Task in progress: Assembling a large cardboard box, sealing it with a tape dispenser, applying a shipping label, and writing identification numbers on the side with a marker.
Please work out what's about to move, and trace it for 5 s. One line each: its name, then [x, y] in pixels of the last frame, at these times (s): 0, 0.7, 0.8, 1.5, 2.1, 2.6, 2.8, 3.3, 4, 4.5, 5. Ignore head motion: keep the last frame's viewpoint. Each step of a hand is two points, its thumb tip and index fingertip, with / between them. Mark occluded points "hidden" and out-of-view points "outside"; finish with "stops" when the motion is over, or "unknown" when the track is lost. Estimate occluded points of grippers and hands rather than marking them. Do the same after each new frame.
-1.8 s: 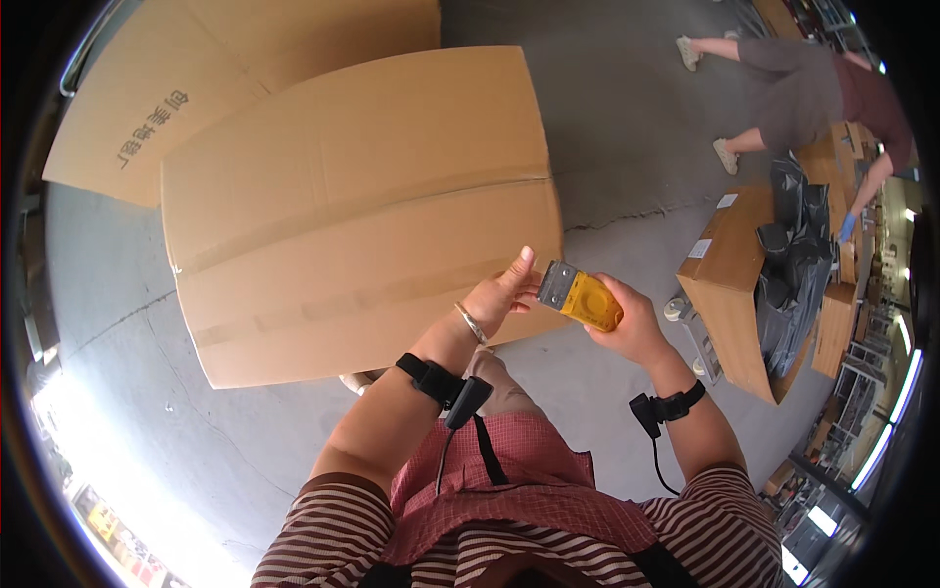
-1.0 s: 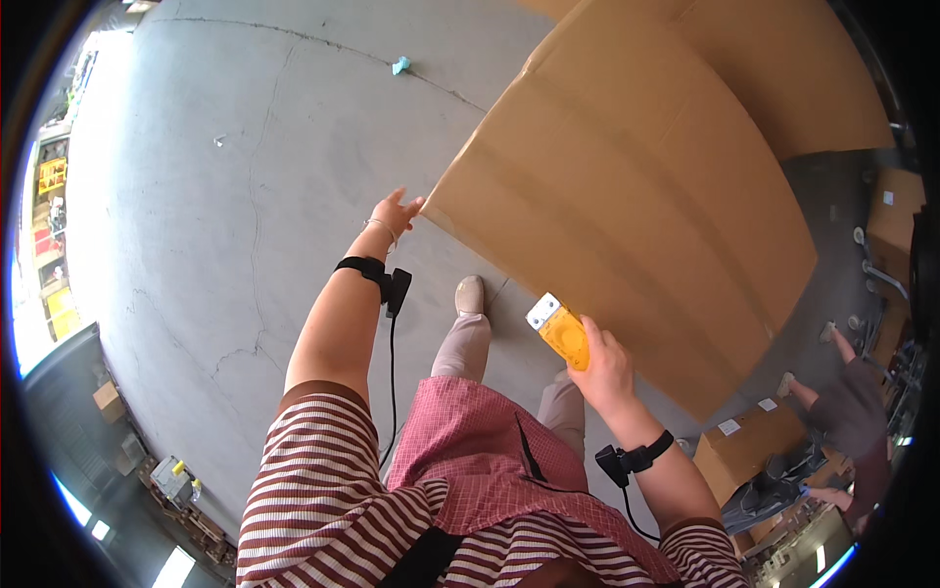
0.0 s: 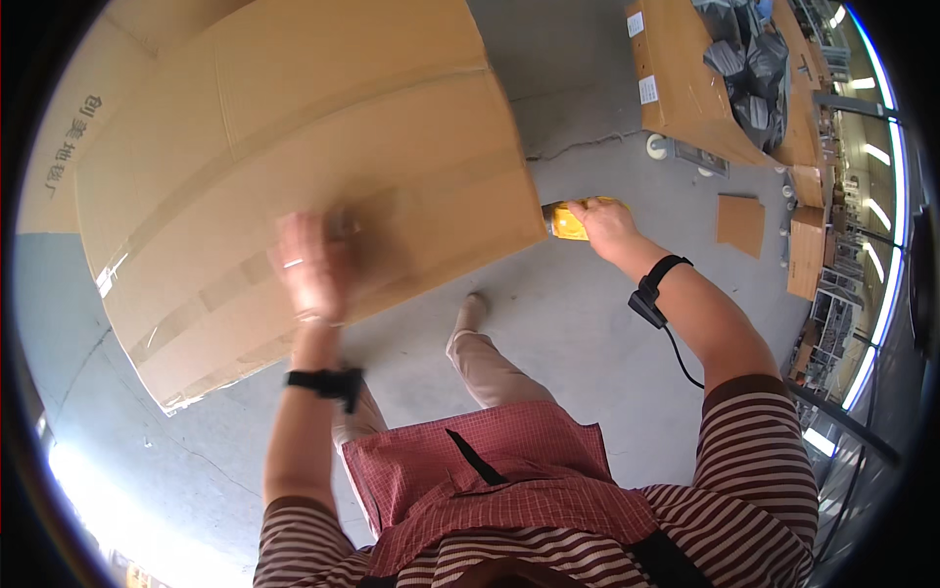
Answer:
large cardboard box: [301, 176] [301, 176] [301, 176] [403, 203] [437, 270] stops
yellow tape dispenser: [573, 220] [570, 375] [569, 380] [501, 432] [499, 483] [375, 353] [388, 350] [546, 428] [552, 445] [435, 486] [326, 443]
left hand: [337, 245]/[311, 214] [325, 407]/[292, 363] [298, 416]/[261, 373] [346, 434]/[351, 425] [454, 459]/[462, 460] [262, 235]/[255, 236] [286, 222]/[265, 209] [277, 218]/[249, 194] [502, 426]/[498, 411] [386, 438]/[390, 442] [215, 311]/[209, 300]
right hand: [594, 224]/[577, 204] [570, 379]/[568, 359] [571, 386]/[569, 365] [505, 456]/[517, 412] [503, 501]/[513, 469] [399, 385]/[401, 341] [406, 379]/[411, 334] [555, 444]/[557, 416] [548, 465]/[565, 440] [442, 502]/[454, 476] [344, 466]/[340, 435]

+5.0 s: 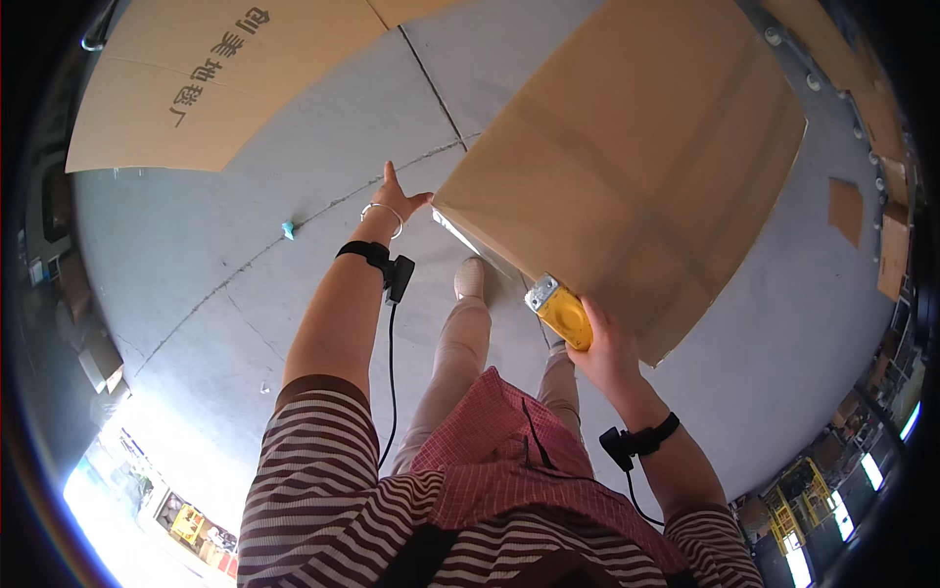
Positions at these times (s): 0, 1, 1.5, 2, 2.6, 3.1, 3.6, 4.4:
large cardboard box: [639, 169] [639, 169] [639, 169] [618, 164] [664, 204] stops
yellow tape dispenser: [560, 312] [645, 377] [611, 387] [611, 367] [680, 456] [692, 347] [699, 171] [608, 437]
left hand: [418, 185]/[407, 179] [642, 354]/[666, 329] [515, 280]/[559, 235] [441, 175]/[439, 195] [688, 389]/[668, 410] [695, 198]/[680, 197] [648, 26]/[638, 19] [676, 42]/[671, 13]
right hand: [572, 342]/[584, 297] [650, 388]/[652, 371] [615, 403]/[623, 380] [616, 387]/[626, 362] [663, 477]/[696, 453] [676, 377]/[708, 353] [694, 199]/[718, 183] [601, 457]/[618, 438]

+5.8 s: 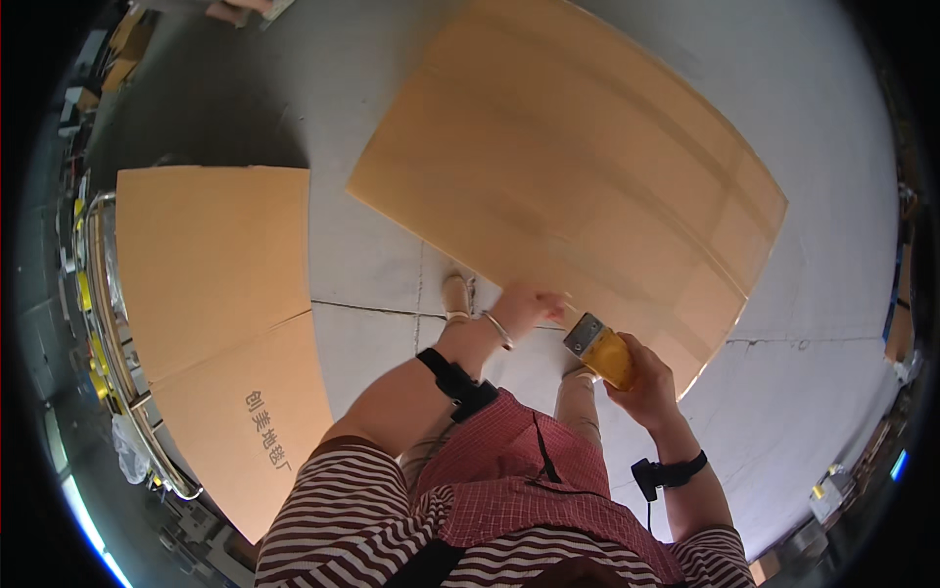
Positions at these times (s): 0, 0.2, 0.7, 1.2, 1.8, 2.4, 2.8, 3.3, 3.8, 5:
large cardboard box: [580, 176] [580, 176] [580, 176] [580, 176] [580, 176] [580, 176] [569, 172] [617, 293] stops
yellow tape dispenser: [601, 350] [510, 311] [467, 279] [691, 430] [640, 435] [588, 436] [562, 416] [564, 437] [568, 350] [564, 443]
left hand: [554, 294]/[551, 305] [361, 204]/[364, 214] [381, 167]/[356, 149] [347, 152]/[322, 140] [658, 394]/[669, 384] [348, 214]/[357, 160] [347, 178]/[355, 200] [540, 358]/[535, 385] [562, 219]/[546, 229] [597, 220]/[611, 193]
right hand: [614, 382]/[626, 334] [531, 342]/[530, 294] [488, 313]/[489, 267] [693, 446]/[700, 422] [646, 417]/[650, 398] [587, 448]/[602, 428] [557, 436]/[586, 411] [544, 461]/[589, 434] [551, 385]/[593, 356] [558, 467]/[575, 448]

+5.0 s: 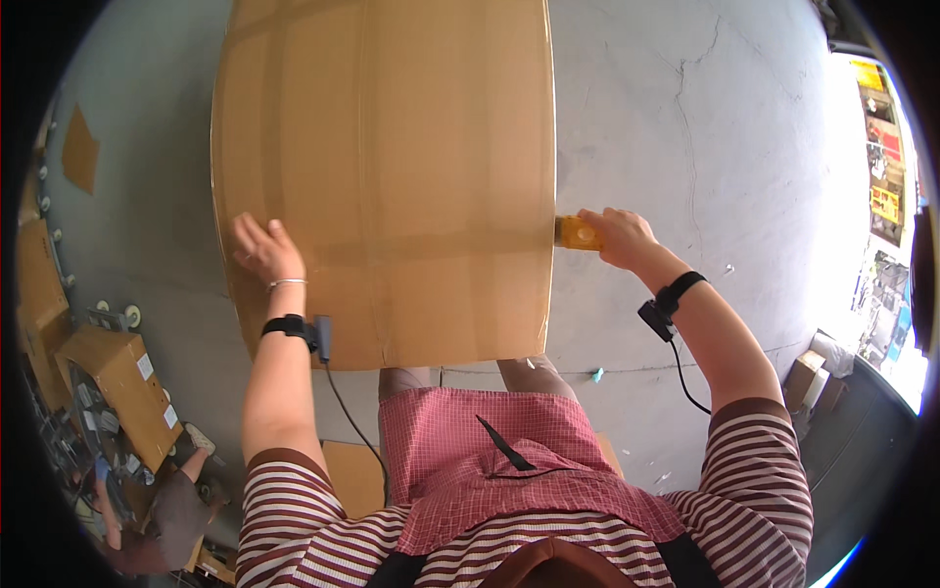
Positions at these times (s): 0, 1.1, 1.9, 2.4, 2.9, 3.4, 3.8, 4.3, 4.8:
large cardboard box: [385, 169] [385, 169] [385, 169] [385, 169] [385, 169] [385, 169] [385, 169] [410, 132] [542, 165]
yellow tape dispenser: [579, 232] [421, 401] [444, 383] [566, 339] [584, 389] [565, 408] [490, 386] [570, 298] [624, 326]
left hand: [280, 223]/[251, 215] [298, 364]/[309, 369] [251, 324]/[250, 320] [301, 311]/[284, 299] [547, 372]/[555, 342] [553, 350]/[537, 355] [546, 294]/[543, 277] [289, 281]/[270, 281] [536, 324]/[524, 331]
right hand: [612, 245]/[589, 217] [448, 419]/[423, 383] [486, 401]/[460, 370] [584, 353]/[577, 326] [584, 412]/[602, 378] [566, 429]/[577, 393] [497, 401]/[494, 367] [570, 305]/[566, 283] [636, 334]/[628, 319]

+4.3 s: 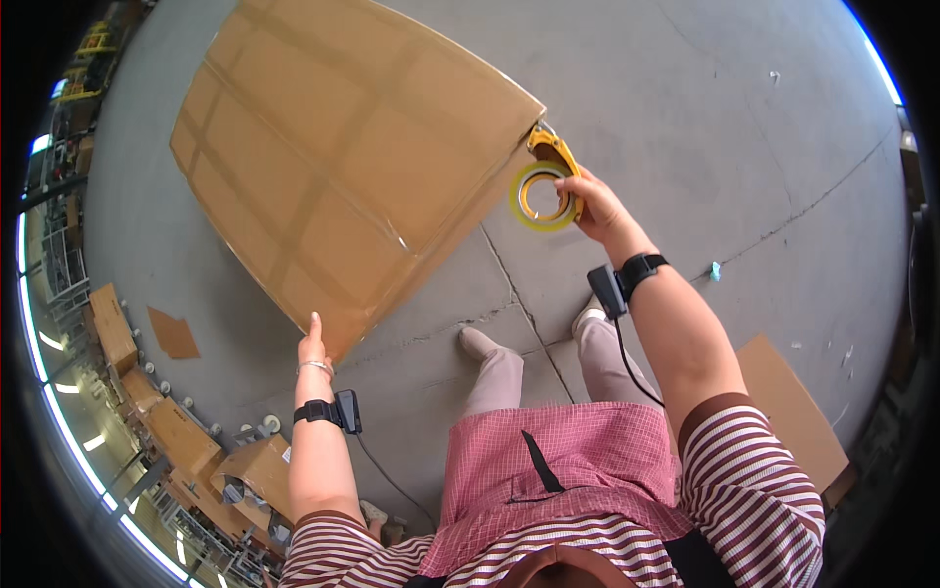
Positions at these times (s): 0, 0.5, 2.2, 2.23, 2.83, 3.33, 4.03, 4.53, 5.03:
large cardboard box: [345, 154] [445, 90] [614, 109] [619, 110] [620, 101] [637, 222] [631, 179] [621, 216] [564, 256]
yellow tape dispenser: [546, 179] [654, 172] [570, 373] [565, 371] [574, 343] [464, 411] [486, 399] [444, 345] [327, 170]
left hand: [301, 318]/[300, 329] [525, 229]/[539, 247] [582, 272]/[570, 300] [596, 274]/[582, 303] [454, 69]/[426, 69] [511, 339]/[477, 351] outside [502, 52]/[486, 44] [426, 210]/[436, 190]
right hand: [545, 184]/[536, 167] [671, 172]/[657, 164] [582, 376]/[586, 356] [578, 375]/[582, 355] [587, 360]/[588, 340] [473, 423]/[485, 405] [487, 416]/[487, 405] [435, 360]/[447, 350] [328, 177]/[352, 184]

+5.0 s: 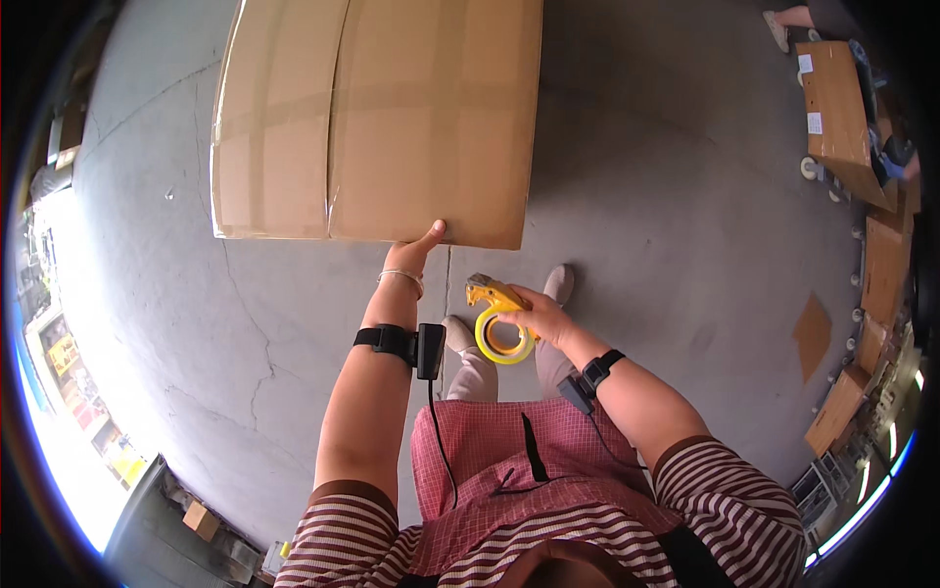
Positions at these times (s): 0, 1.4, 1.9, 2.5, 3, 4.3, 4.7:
large cardboard box: [374, 110] [166, 403] [173, 388] hidden hidden hidden hidden
yellow tape dispenser: [501, 319] [771, 335] [674, 535] hidden hidden hidden hidden
left hand: [439, 221]/[431, 230] [154, 387]/[58, 274] [125, 376]/[71, 330] unknown
right hand: [500, 313]/[498, 289] [794, 367]/[774, 322] [718, 540]/[681, 510] unknown

